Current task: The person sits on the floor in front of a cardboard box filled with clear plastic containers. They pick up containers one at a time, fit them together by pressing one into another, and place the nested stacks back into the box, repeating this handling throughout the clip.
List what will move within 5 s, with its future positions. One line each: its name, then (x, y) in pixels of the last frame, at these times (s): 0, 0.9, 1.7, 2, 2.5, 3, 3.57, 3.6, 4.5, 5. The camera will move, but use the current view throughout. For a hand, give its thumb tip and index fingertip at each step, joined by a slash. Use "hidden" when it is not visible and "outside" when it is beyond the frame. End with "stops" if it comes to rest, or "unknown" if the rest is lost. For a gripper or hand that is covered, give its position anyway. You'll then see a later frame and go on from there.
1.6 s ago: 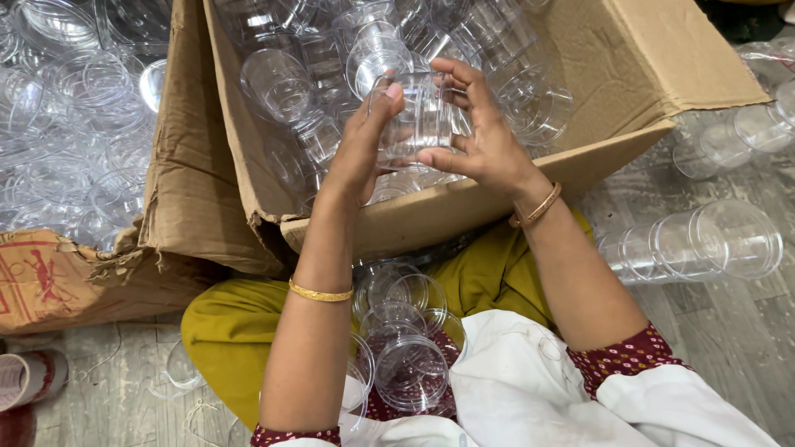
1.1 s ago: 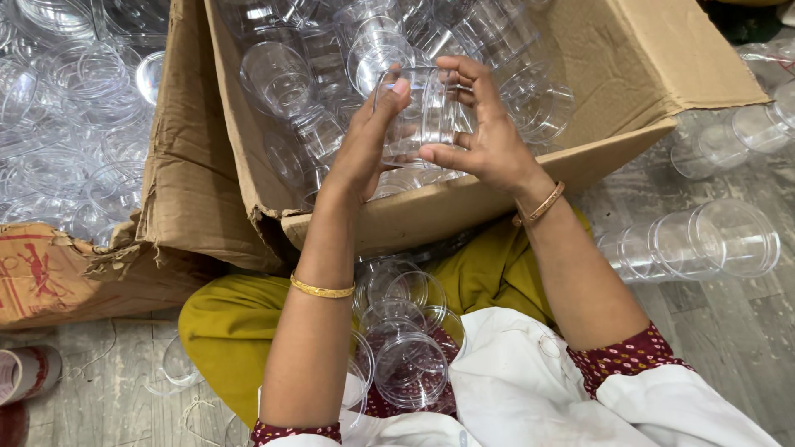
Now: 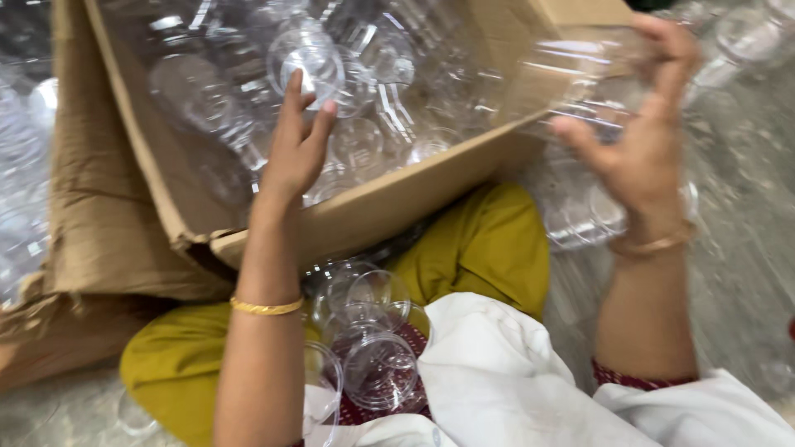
clear plastic container with lid: (590, 81) (679, 169) (696, 163) stops
clear plastic container: hidden hidden outside outside (347, 60) (289, 73) (258, 71) (262, 72) (324, 90) (329, 99)
clear round plastic lid: hidden hidden hidden hidden hidden (339, 269) (349, 269) (350, 268) (362, 77) (356, 93)
left hand: (337, 99)/(300, 63) (359, 109)/(347, 83) (348, 84)/(333, 64) (345, 76)/(325, 59) (377, 104)/(302, 29) (313, 68)/(229, 43) (203, 69)/(194, 55) (200, 71)/(191, 55) (285, 69)/(277, 41) (301, 74)/(288, 45)
right hand: (551, 134)/(636, 46) (653, 176)/(717, 124) (405, 28)/outside (394, 22)/outside (370, 46)/(368, 28) (401, 31)/(403, 13) (361, 268)/(355, 248) (362, 268)/(357, 249) (352, 115)/(372, 41) (340, 151)/(349, 39)

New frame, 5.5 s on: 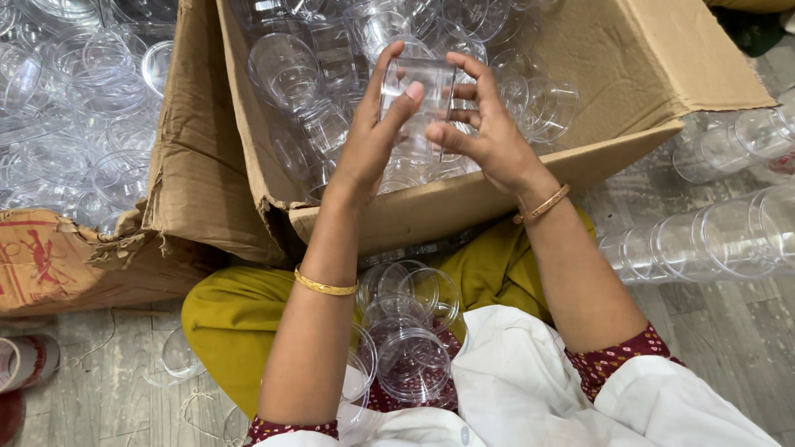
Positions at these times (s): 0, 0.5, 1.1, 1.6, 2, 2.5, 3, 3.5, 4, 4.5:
clear plastic container with lid: (774, 231) (774, 231) (774, 231) (774, 231) (774, 231) (788, 220) outside outside hidden hidden
stack of clear plastic containers: (676, 248) (676, 248) (676, 248) (676, 248) (676, 248) (710, 235) outside outside outside (718, 103)
clear plastic container: (416, 106) (528, 81) outside outside outside outside outside hidden hidden hidden
clear round plastic lid: (447, 108) (580, 83) outside outside outside outside outside hidden hidden hidden
left hand: (413, 91)/(396, 44) (411, 83)/(398, 33) (453, 127)/(451, 98) (450, 127)/(449, 103) (451, 128)/(449, 102) (454, 124)/(453, 100) (473, 122)/(469, 97) (490, 111)/(480, 94) (498, 108)/(486, 95) (487, 123)/(477, 109)
right hand: (434, 136)/(454, 56) (538, 119)/(613, 37) outside outside outside (612, 242)/(657, 266) (678, 202)/(714, 220) (715, 161)/(733, 157) (739, 96)/(734, 98) (672, 148)/(666, 145)

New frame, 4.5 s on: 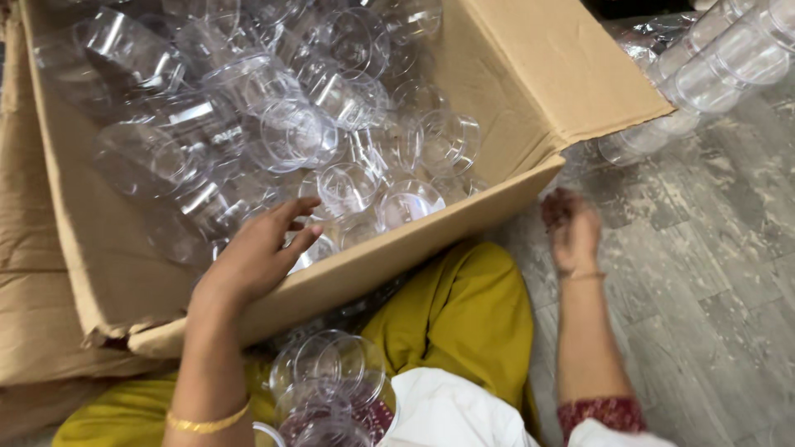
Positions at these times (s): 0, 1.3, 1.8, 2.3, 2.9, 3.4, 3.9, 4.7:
clear plastic container: hidden (112, 250) (147, 281) (149, 279) (132, 278) (131, 280) (121, 280) (119, 296)
clear round plastic lid: hidden (296, 406) (202, 244) (164, 265) (151, 264) (154, 267) (138, 271) (145, 275)
left hand: (318, 228)/(316, 204) (96, 263)/(45, 213) (180, 316)/(128, 215) (189, 320)/(140, 215) (173, 318)/(126, 215) (172, 321)/(128, 217) (139, 320)/(109, 212) (120, 338)/(107, 218)
right hand: (570, 188)/(563, 185) (317, 387)/(305, 367) (184, 271)/(203, 231) (169, 320)/(158, 208) (176, 327)/(148, 220) (186, 329)/(150, 227) (159, 333)/(136, 225) (168, 339)/(131, 235)

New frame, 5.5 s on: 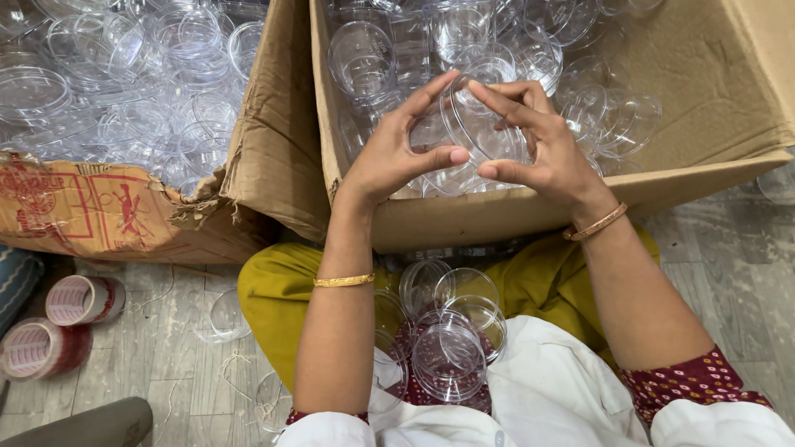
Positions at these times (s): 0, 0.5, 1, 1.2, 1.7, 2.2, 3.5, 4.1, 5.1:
clear plastic container: (452, 134) (457, 132) (453, 128) (463, 139) (736, 270) hidden (696, 290) stops
clear round plastic lid: (482, 122) (467, 106) (455, 101) (474, 114) (744, 258) hidden (701, 290) stops
clear plastic container: hidden hidden hidden hidden hidden hidden (439, 105) (434, 128) (437, 128)
clear round plastic lid: hidden hidden hidden (426, 288) (426, 288) (426, 288) (426, 288) (429, 295) (608, 85)
left hand: (466, 164)/(453, 71) (444, 101)/(429, 55) (431, 92)/(420, 76) (441, 117)/(443, 71) (421, 96)/(420, 86) (369, 83)/(364, 73) (471, 150)/(394, 34) (468, 151)/(406, 38) (468, 155)/(422, 44)
right hand: (481, 180)/(476, 90) (458, 186)/(473, 71) (456, 180)/(478, 93) (486, 159)/(478, 100) (716, 272)/(774, 283) (738, 180)/(752, 170) (502, 74)/(487, 77) (430, 296)/(409, 281) (623, 81)/(635, 53)

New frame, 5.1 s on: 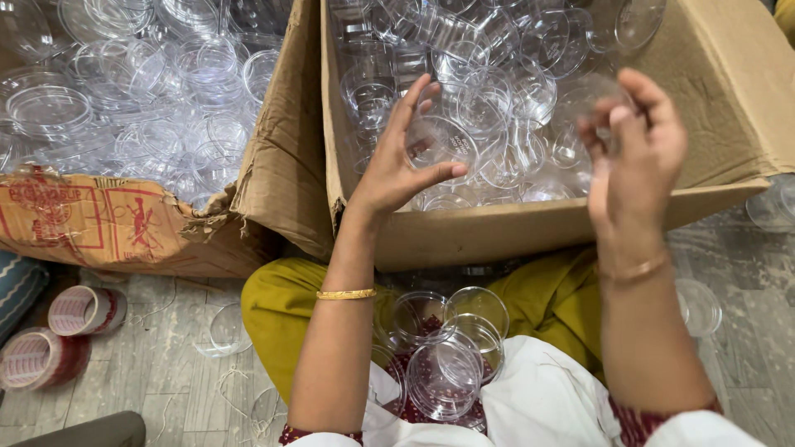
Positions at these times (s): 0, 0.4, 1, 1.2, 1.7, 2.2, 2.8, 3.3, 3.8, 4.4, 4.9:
clear plastic container: (437, 149) (445, 149) (441, 145) (440, 145) (440, 143) (452, 152) (449, 151) (452, 155) (463, 162) (463, 172) (714, 219)
clear round plastic lid: (594, 114) (495, 148) (470, 133) (473, 135) (469, 136) (483, 145) (481, 142) (482, 145) (472, 151) (463, 145) (746, 201)
left hand: (466, 175)/(425, 73) (471, 191)/(454, 94) (469, 187)/(446, 87) (469, 193)/(447, 93) (467, 194)/(450, 92) (473, 196)/(458, 94) (474, 196)/(456, 94) (477, 204)/(466, 97) (478, 188)/(460, 116) (436, 133)/(436, 117) (450, 157)/(438, 111)
right hand: (608, 111)/(618, 86) (492, 165)/(502, 135) (470, 178)/(491, 113) (471, 175)/(492, 105) (468, 184)/(478, 115) (483, 185)/(484, 126) (476, 185)/(481, 120) (478, 191)/(484, 124) (483, 185)/(477, 127) (467, 197)/(490, 137) (684, 268)/(768, 228)

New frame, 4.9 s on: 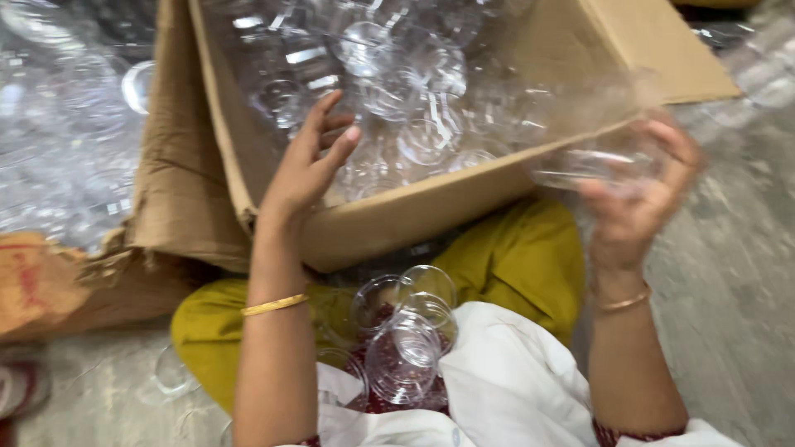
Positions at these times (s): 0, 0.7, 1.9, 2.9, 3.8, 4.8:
clear plastic container: (596, 143) (637, 236) (625, 225) stops
clear round plastic lid: (609, 118) (645, 231) (631, 224) stops
clear plastic container: hidden hidden (369, 134) (348, 142) (355, 144) (361, 137)
clear round plastic lid: hidden hidden hidden (395, 266) (388, 113) (390, 128)
left hand: (357, 132)/(338, 88) (368, 152)/(363, 121) (382, 155)/(338, 73) (377, 153)/(329, 78) (388, 181)/(357, 91) (386, 183)/(362, 92)
right hand: (582, 194)/(644, 143) (611, 243)/(650, 232) (424, 134)/(420, 116) (420, 257)/(418, 243) (398, 140)/(398, 114) (385, 174)/(374, 86)

